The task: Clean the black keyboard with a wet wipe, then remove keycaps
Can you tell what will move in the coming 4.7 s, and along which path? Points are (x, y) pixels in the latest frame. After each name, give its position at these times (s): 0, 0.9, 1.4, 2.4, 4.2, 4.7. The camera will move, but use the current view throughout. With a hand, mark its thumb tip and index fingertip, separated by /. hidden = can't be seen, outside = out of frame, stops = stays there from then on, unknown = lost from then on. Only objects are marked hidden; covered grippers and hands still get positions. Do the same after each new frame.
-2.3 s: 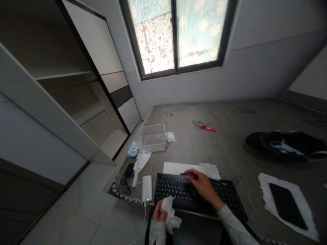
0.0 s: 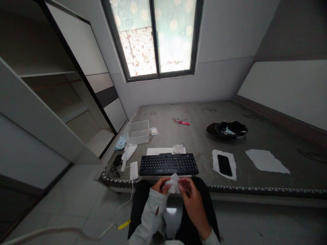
white wet wipe: (174, 183) (176, 195) (179, 204) (178, 194) (151, 192) (142, 188)
small black keycap: (179, 182) hidden hidden hidden (159, 179) (147, 171)
right hand: (180, 186)/(180, 181) (176, 189)/(174, 189) (177, 194)/(176, 193) (183, 201)/(180, 198) (162, 182)/(161, 178) (147, 172)/(147, 171)

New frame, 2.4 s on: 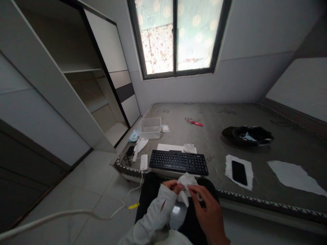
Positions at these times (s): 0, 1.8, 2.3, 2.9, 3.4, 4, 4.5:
white wet wipe: (186, 186) (160, 181) (151, 178) (151, 174) (149, 171) stops
small black keycap: hidden (168, 171) (156, 163) (152, 164) stops
left hand: (184, 185)/(184, 185) (156, 171)/(156, 176) (149, 169)/(150, 175) (151, 168)/(151, 166) (150, 165)/(150, 165) (150, 162)/(150, 163) (150, 162)/(150, 164)
right hand: (191, 193)/(187, 190) (171, 173)/(170, 170) (157, 164)/(157, 163) (153, 163)/(153, 163) stops

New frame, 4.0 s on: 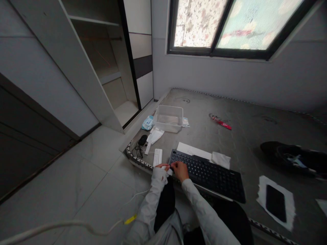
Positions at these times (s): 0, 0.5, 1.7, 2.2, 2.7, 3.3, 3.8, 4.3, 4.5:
white wet wipe: (168, 174) (168, 173) (168, 174) (174, 182) (184, 167) (181, 182) (181, 187) stops
left hand: (171, 166)/(169, 166) (170, 165)/(169, 166) (170, 165)/(169, 168) (172, 179)/(172, 178) (166, 169)/(168, 167) (174, 151)/(173, 151) unknown
right hand: (173, 165)/(171, 166) (173, 165)/(171, 166) (172, 166)/(172, 168) (178, 182)/(175, 179) (185, 167)/(182, 165) (184, 182)/(179, 180) (184, 186)/(180, 184) stops

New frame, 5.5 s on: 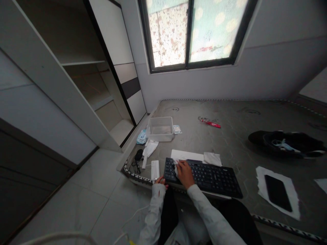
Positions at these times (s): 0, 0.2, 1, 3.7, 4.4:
white wet wipe: (177, 167) (167, 158) (182, 164) (211, 172) (234, 181)
right hand: (177, 165)/(174, 162) (169, 160)/(166, 159) (183, 165)/(181, 163) (211, 177)/(206, 170) (233, 182)/(233, 177)

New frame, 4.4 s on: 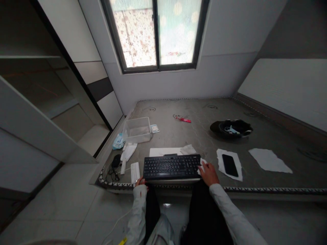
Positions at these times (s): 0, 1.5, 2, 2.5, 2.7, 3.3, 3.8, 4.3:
white wet wipe: (202, 165) (145, 166) (144, 174) (152, 165) (156, 164) (171, 162) (172, 174) (184, 164)
right hand: (201, 167)/(201, 162) (146, 171)/(142, 167) (145, 181)/(141, 178) (154, 170)/(150, 165) (157, 169)/(154, 164) (173, 168)/(168, 162) (178, 180)/(170, 175) (184, 169)/(181, 164)

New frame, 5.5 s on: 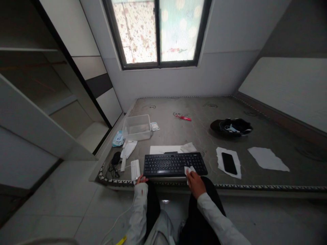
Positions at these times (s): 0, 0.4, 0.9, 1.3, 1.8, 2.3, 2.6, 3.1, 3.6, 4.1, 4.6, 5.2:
white wet wipe: (189, 171) (192, 170) (192, 159) (202, 161) (188, 163) (205, 166) (203, 171) (193, 169) (197, 175) (188, 173) (206, 172) (204, 159)
right hand: (190, 178)/(185, 170) (193, 176)/(188, 169) (194, 167)/(189, 159) (204, 168)/(201, 162) (190, 172)/(184, 164) (206, 173)/(201, 166) (203, 176)/(200, 170) (192, 175)/(188, 168) (196, 181)/(192, 173) (190, 182)/(182, 172) (206, 179)/(201, 171) (204, 161)/(201, 157)

